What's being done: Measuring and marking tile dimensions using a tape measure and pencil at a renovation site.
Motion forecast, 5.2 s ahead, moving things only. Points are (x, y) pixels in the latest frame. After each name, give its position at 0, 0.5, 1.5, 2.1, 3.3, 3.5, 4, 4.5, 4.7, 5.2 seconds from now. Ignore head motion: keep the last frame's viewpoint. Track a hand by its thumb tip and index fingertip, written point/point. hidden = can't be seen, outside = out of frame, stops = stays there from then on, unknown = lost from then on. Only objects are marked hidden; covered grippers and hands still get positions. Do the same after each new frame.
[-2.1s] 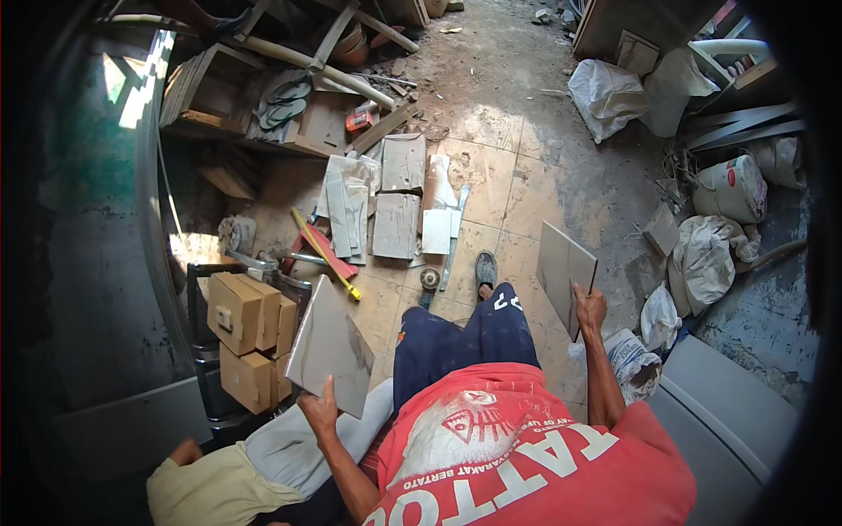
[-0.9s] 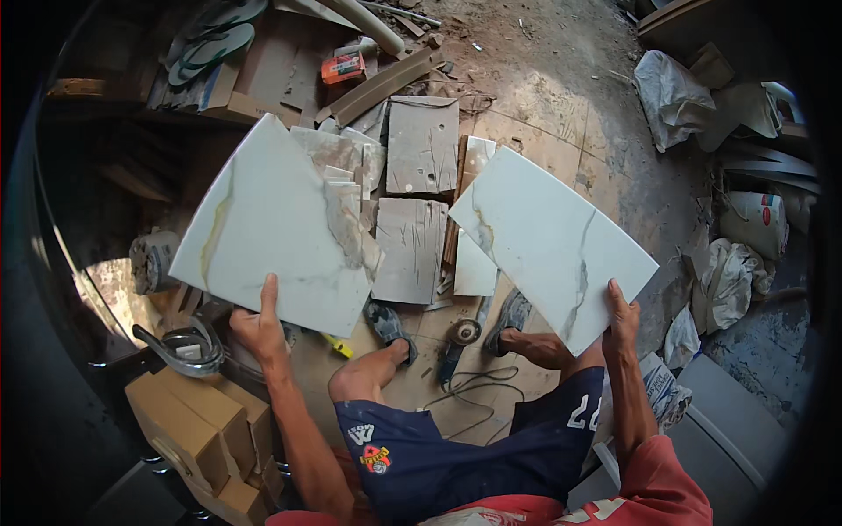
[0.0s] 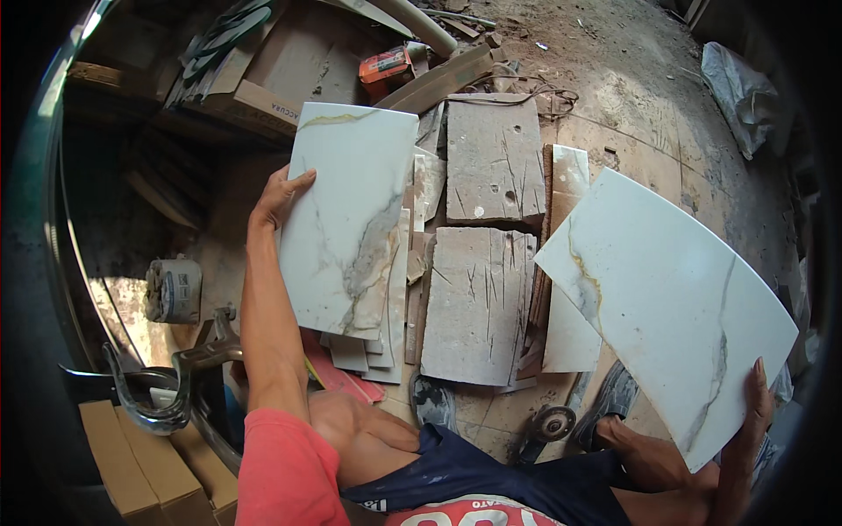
white marble tile with broad gray vein: (345, 217) (330, 248) (339, 247) stops
white marble tile with thin gold and gray veins: (664, 302) (618, 356) (527, 305) (522, 299) stops
yellow tape measure: (301, 359) (301, 359) (301, 359) (301, 359) (301, 359) (296, 351) (270, 373) (220, 420) (263, 458) (423, 333)
left hand: (318, 171)/(317, 166) (309, 202)/(311, 201) (312, 208)/(317, 210) (309, 207)/(304, 205) (312, 361)/(296, 362) (338, 383)/(326, 382) (306, 430)/(312, 423) (375, 478)/(375, 470) (344, 474)/(344, 468) (314, 411)/(315, 409)
right hand: (761, 364)/(745, 357) (724, 405)/(725, 391) (628, 298)/(621, 307) (613, 277)/(617, 294) (618, 248)/(621, 240) (599, 258)/(599, 247) (444, 305)/(442, 307) (224, 354)/(225, 364) (221, 350)/(225, 360) (493, 299)/(426, 282)

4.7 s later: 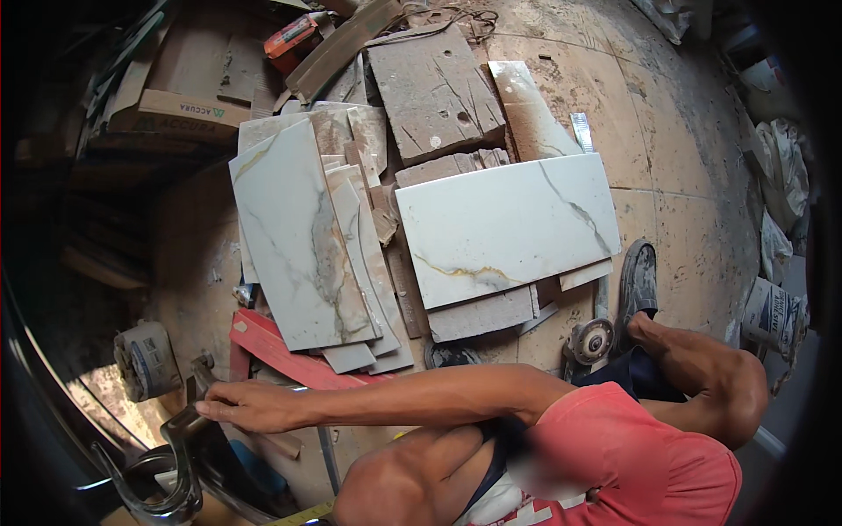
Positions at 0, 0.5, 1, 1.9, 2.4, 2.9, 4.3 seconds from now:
yellow tape measure: (303, 515) (408, 287) (447, 329) (492, 300) (491, 295) (490, 296) (483, 300)
left hand: (401, 491)/(398, 484) (336, 432)/(335, 430) (298, 370)/(297, 371) (395, 319)/(399, 317) (392, 316)/(394, 316) (391, 319)/(394, 319) (409, 316)/(410, 313)
right hand: (201, 403)/(214, 414) (493, 213)/(408, 222) (568, 288)/(547, 290) (569, 285)/(565, 278) (558, 290)/(561, 277) (556, 291)/(558, 281) (568, 291)/(569, 282)

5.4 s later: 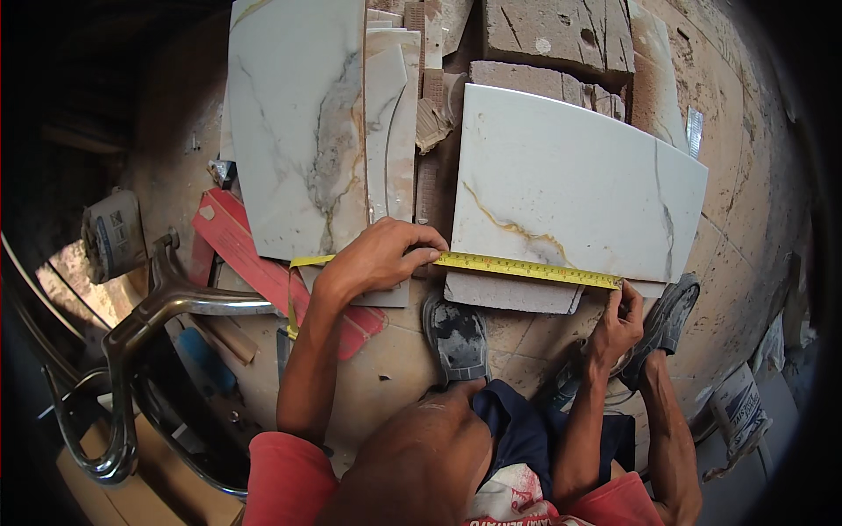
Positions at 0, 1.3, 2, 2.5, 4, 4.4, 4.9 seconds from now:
left hand: (437, 255)/(441, 247) (434, 254)/(441, 244) (439, 251)/(435, 245) (436, 251)/(430, 246) (420, 250)/(414, 250) stops

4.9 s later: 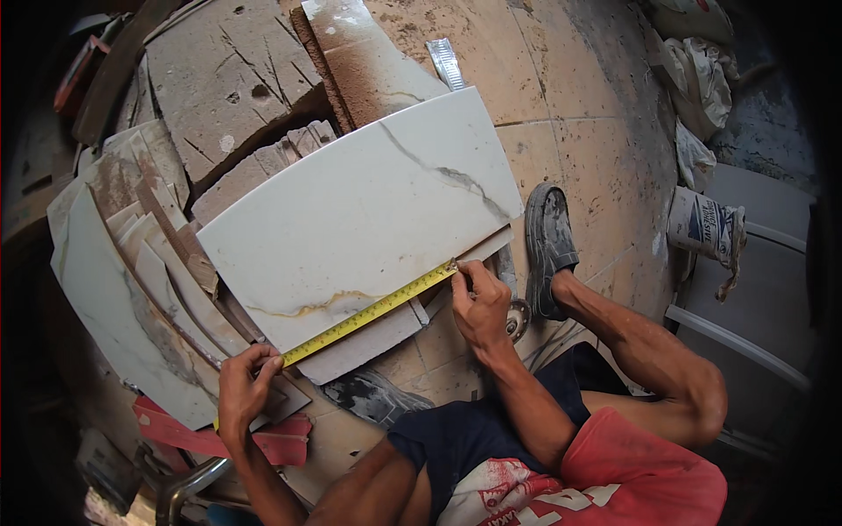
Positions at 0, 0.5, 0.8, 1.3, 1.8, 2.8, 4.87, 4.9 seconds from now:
yellow tape measure: (368, 313) (367, 312) (374, 315) (368, 315) (368, 314) (372, 322) (332, 519) (329, 513)
left hand: (275, 360)/(274, 359) (275, 360)/(274, 360) (276, 359)/(275, 358) (283, 354)/(283, 351) (286, 355)/(283, 349) (271, 377)/(272, 375) outside outside
right hand: (459, 273)/(462, 267) (459, 272)/(462, 267) (464, 279)/(467, 275) (471, 269)/(472, 262) (472, 266)/(472, 260) (475, 267)/(476, 260) (451, 296)/(449, 295) (450, 297)/(449, 296)

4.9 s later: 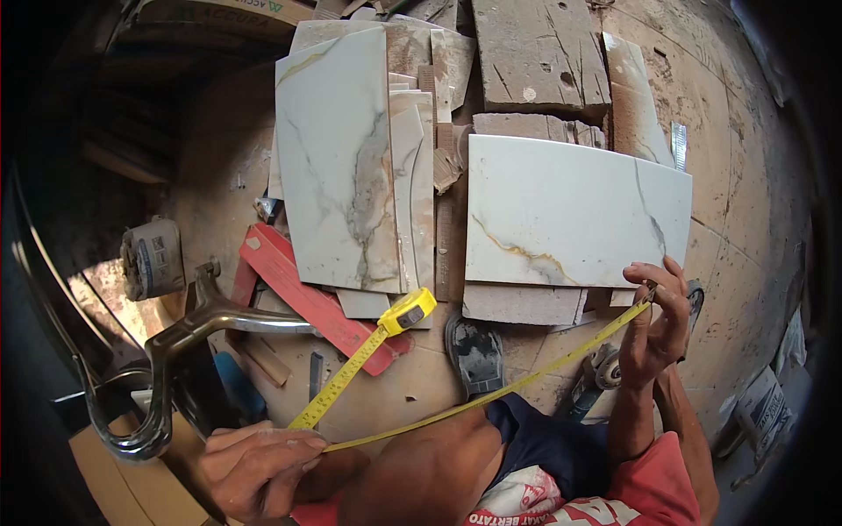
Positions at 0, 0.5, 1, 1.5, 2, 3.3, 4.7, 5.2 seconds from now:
yellow tape measure: (489, 397) (558, 189) (541, 156) (544, 165) (543, 169) (548, 159) stops
left hand: (285, 455)/(299, 452) (446, 157)/(448, 160) (447, 145)/(445, 148) (451, 153)/(447, 163) (454, 154)/(450, 161) (440, 150)/(438, 158) (450, 153)/(448, 160) (440, 150)/(440, 160)
right hand: (640, 292)/(653, 283) (653, 237)/(655, 230) (637, 184)/(638, 180) (638, 190)/(641, 185) (640, 196)/(642, 187) (628, 180)/(632, 180) (638, 184)/(640, 188) (630, 181)/(633, 184)

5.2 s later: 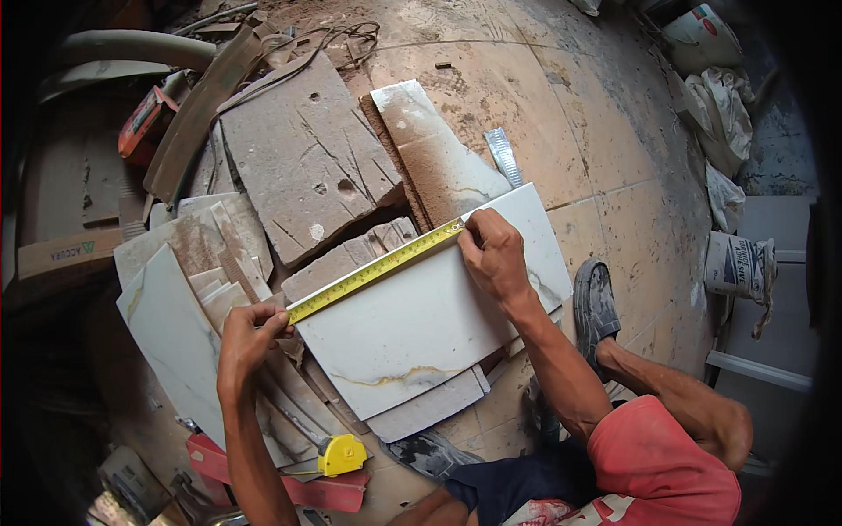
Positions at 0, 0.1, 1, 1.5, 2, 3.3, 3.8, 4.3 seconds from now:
yellow tape measure: (372, 271) (371, 274) (375, 278) (382, 288) (432, 404) outside outside outside
left hand: (282, 314)/(287, 322) (281, 315)/(287, 322) (281, 313)/(285, 319) (282, 310)/(287, 317) (290, 407)/(288, 402) (264, 491)/(250, 494) (273, 452)/(252, 456) (211, 435)/(219, 433)
right hand: (469, 232)/(474, 233) (467, 234)/(473, 235) (465, 235)/(472, 237) (467, 233)/(474, 236) (525, 286)/(529, 271) (574, 219)/(575, 203) (442, 369)/(441, 352) (410, 413)/(409, 394)

